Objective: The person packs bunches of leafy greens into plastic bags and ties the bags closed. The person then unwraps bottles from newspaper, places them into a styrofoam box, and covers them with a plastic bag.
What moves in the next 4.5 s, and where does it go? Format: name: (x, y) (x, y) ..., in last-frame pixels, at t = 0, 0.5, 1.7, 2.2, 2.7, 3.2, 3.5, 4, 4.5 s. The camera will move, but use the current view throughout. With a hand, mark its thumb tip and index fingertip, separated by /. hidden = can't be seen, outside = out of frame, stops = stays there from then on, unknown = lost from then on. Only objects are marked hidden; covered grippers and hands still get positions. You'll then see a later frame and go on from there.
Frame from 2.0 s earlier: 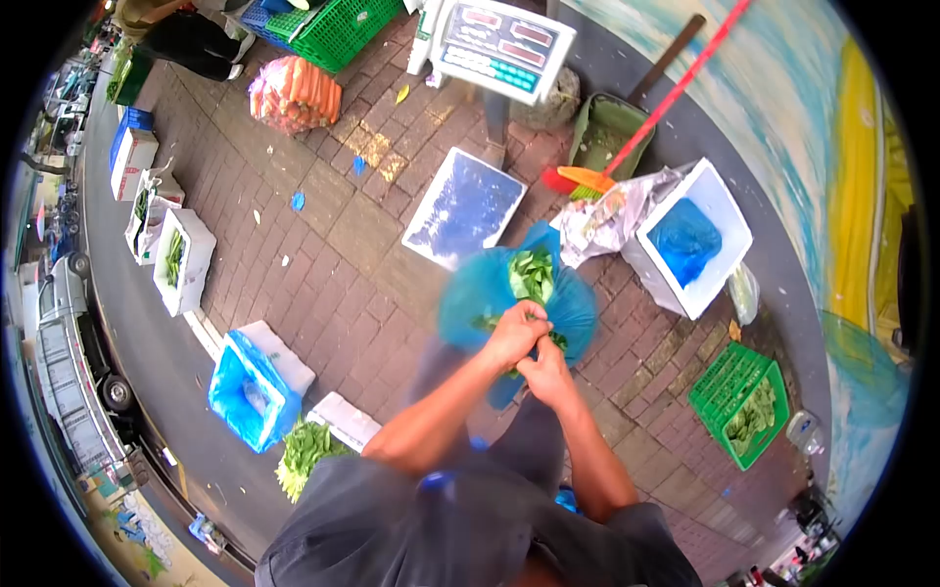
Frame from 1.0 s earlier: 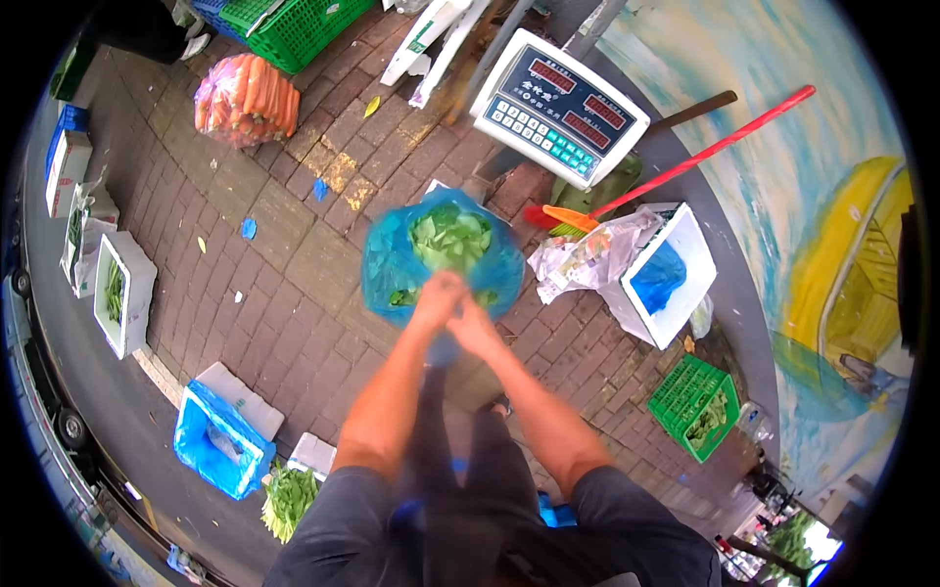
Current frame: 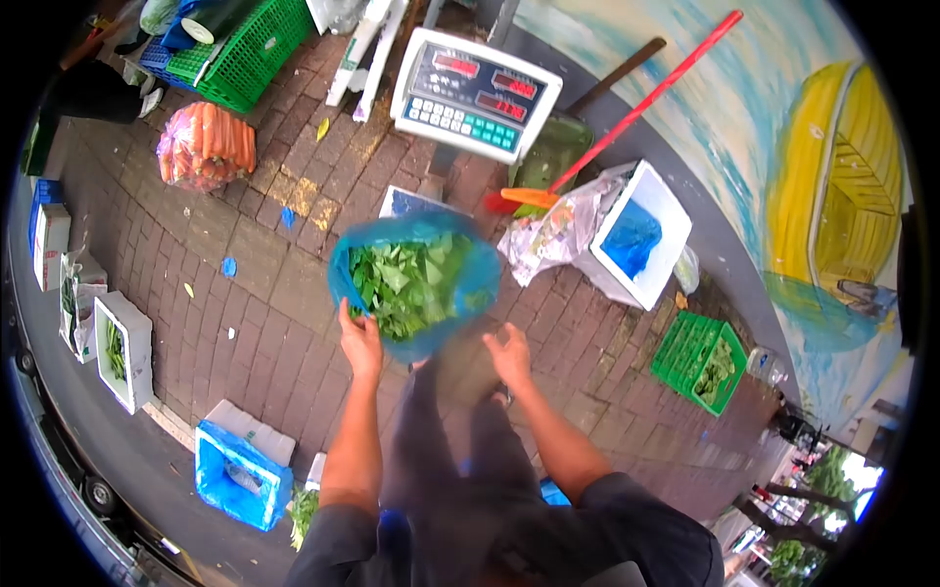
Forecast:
bunch of leafy greens: hidden hidden (428, 544) (428, 544) (425, 541) (462, 556) (462, 546) (463, 529) (473, 557)
bunch of leafy greens: hidden hidden hidden (429, 526) (429, 526) (429, 526) (429, 526) (418, 528) (450, 555)
left hand: (370, 318)/(343, 300) (367, 359)/(325, 340) (458, 479)/(455, 473) (456, 497)/(453, 493) (454, 496)/(451, 490) (455, 559)/(462, 549) (464, 544)/(471, 538) (480, 535)/(476, 511) (483, 556)/(480, 537)
right hand: (486, 338)/(509, 325) (530, 427)/(528, 425) (430, 562)/(426, 561) (424, 543)/(422, 544) (419, 541)/(420, 544) (445, 557)/(454, 560) (456, 563)/(455, 556) (426, 530)/(420, 535) (445, 565)/(435, 556)

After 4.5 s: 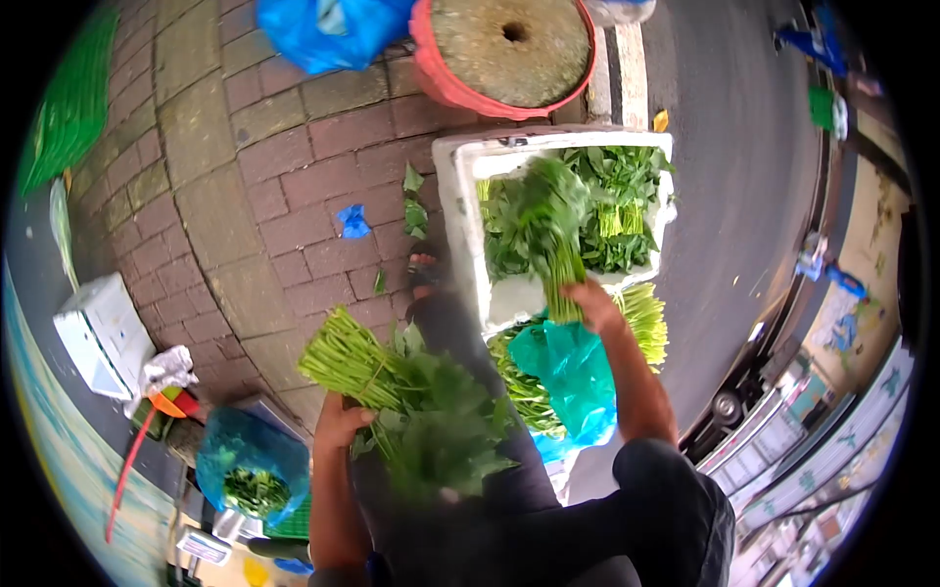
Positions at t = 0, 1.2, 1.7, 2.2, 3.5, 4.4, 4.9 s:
bunch of leafy greens: (405, 402) (292, 550) (288, 547) (301, 560) (298, 548) (288, 551) (254, 536)
bunch of leafy greens: (551, 232) (255, 515) (249, 513) (268, 517) (271, 502) (259, 514) (259, 514)
left hand: (373, 412)/(362, 363) (289, 554)/(283, 541) (287, 549)/(279, 533) (304, 563)/(294, 547) (303, 554)/(292, 536) (293, 552)/(288, 542) (250, 535)/(254, 522)
right hand: (558, 290)/(552, 283) (265, 539)/(247, 513) (257, 537)/(243, 517) (260, 534)/(258, 515) (274, 514)/(264, 504) (230, 534)/(223, 530) (210, 507)/(211, 507)

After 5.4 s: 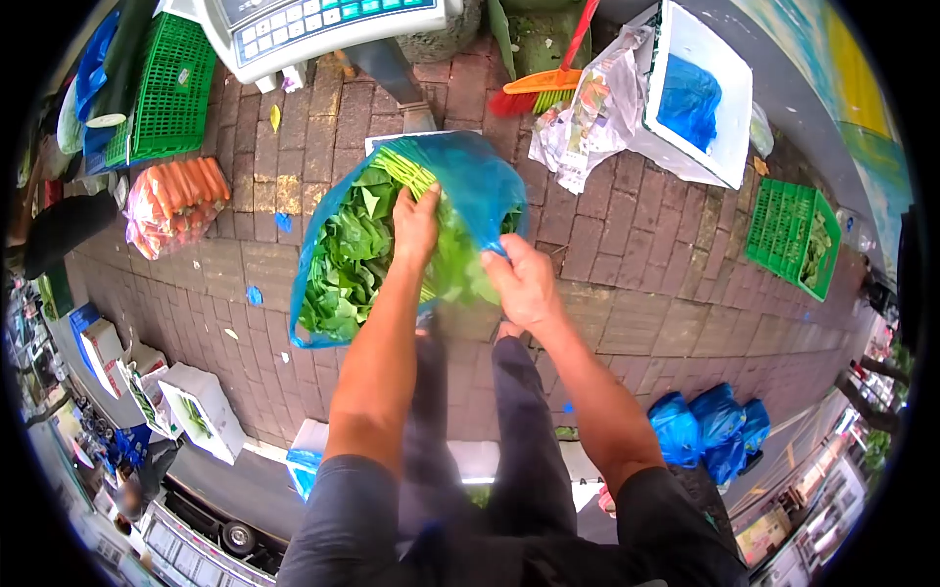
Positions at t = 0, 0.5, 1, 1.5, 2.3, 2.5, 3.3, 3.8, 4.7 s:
bunch of leafy greens: (445, 232) (436, 220) (471, 223) hidden hidden hidden hidden hidden hidden
bunch of leafy greens: hidden hidden hidden hidden hidden hidden (548, 490) (539, 480) (594, 524)
left hand: (435, 186)/(426, 183) (428, 165)/(431, 169) (481, 211)/(455, 180) (486, 226)/(481, 205) (481, 238)/(470, 211) (469, 297)/(447, 261) (535, 471)/(530, 462) (521, 471)/(515, 463) (576, 526)/(593, 507)
right hand: (490, 253)/(492, 255) (484, 200)/(483, 207) (511, 188)/(509, 200) (478, 219)/(493, 235) (577, 441)/(577, 442) (507, 505)/(506, 506) (540, 497)/(539, 495) (548, 465)/(545, 471) (592, 530)/(594, 527)

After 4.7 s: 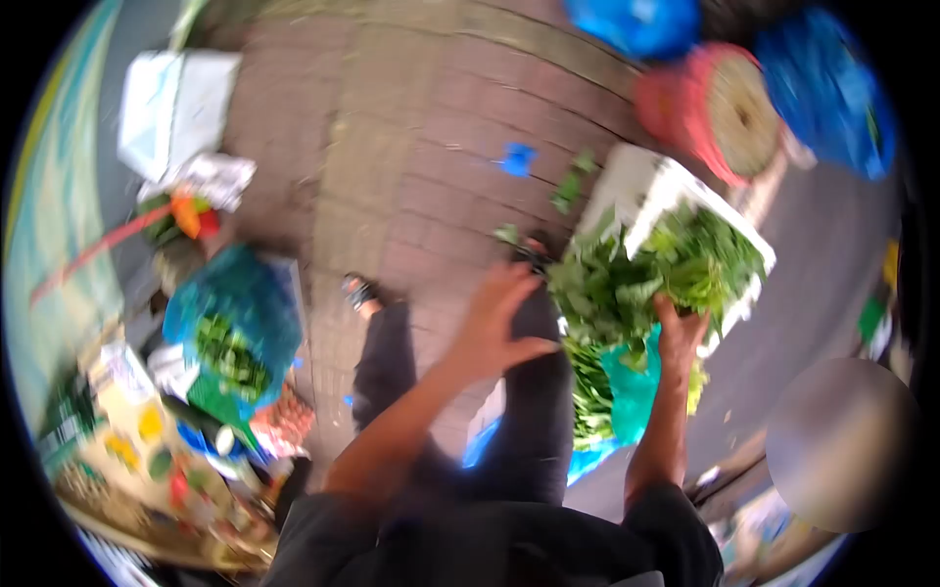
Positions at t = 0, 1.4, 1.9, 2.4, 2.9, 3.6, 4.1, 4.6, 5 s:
bunch of leafy greens: (651, 279) (198, 369) (201, 368) (201, 368) (216, 356) (194, 415) (226, 451) (226, 478) (218, 489)
left hand: (542, 346)/(528, 283) (202, 388)/(205, 387) (231, 399)/(236, 394) (200, 385)/(202, 382) (210, 390)/(214, 384) (177, 413)/(180, 399) (194, 451)/(196, 432) (192, 478)/(194, 454) (190, 492)/(188, 467)
right hand: (661, 294)/(683, 274) (242, 373)/(247, 351) (236, 382)/(243, 359) (191, 370)/(192, 361) (207, 352)/(197, 333) (180, 409)/(179, 392) (214, 438)/(214, 419) (209, 468)/(206, 447) (194, 475)/(193, 455)

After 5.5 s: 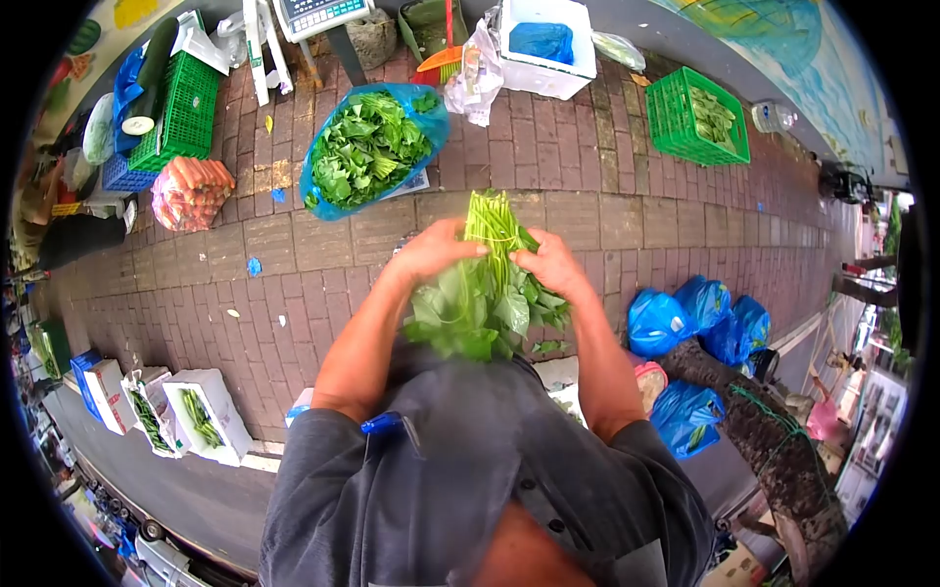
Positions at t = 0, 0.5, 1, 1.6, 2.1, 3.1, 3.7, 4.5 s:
bunch of leafy greens: (485, 279) (487, 281) (486, 281) (483, 280) (483, 285) (480, 287) (480, 290) (461, 289)
left hand: (483, 249)/(488, 236) (495, 250)/(493, 233) (486, 250)/(489, 236) (480, 248)/(484, 229) (484, 248)/(487, 230) (485, 260)/(490, 239) (482, 256)/(487, 239) (463, 263)/(466, 244)
right hand: (514, 255)/(508, 242) (496, 264)/(498, 238) (502, 260)/(499, 244) (500, 264)/(495, 251) (494, 262)/(489, 245) (497, 270)/(489, 253) (491, 266)/(486, 252) (483, 266)/(479, 256)

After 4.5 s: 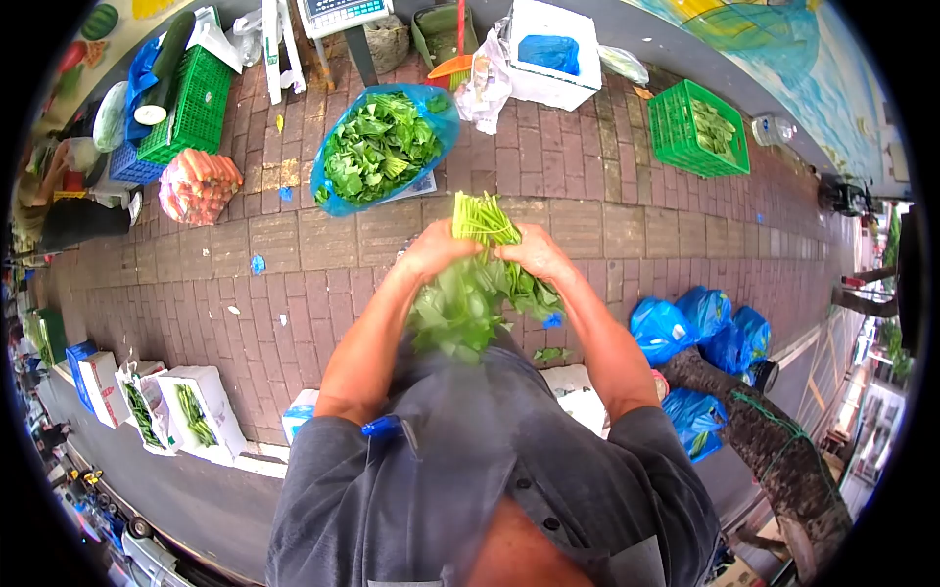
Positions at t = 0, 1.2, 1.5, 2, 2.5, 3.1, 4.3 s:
bunch of leafy greens: (473, 276) (383, 225) (349, 225) (341, 226) (322, 174) (371, 175) (428, 231)
small handful of leafy greens: hidden (518, 256) (419, 165) (372, 138) (359, 118) hidden hidden
left hand: (477, 249)/(479, 232) (389, 189)/(389, 180) (347, 193)/(350, 184) (330, 211)/(333, 215) (310, 156)/(319, 159) (356, 136)/(362, 141) (409, 156)/(428, 158)
right hand: (496, 252)/(492, 243) (497, 246)/(497, 239) (410, 152)/(417, 146) (369, 125)/(378, 121) (353, 112)/(377, 91) (383, 183)/(388, 162) (457, 232)/(443, 222)

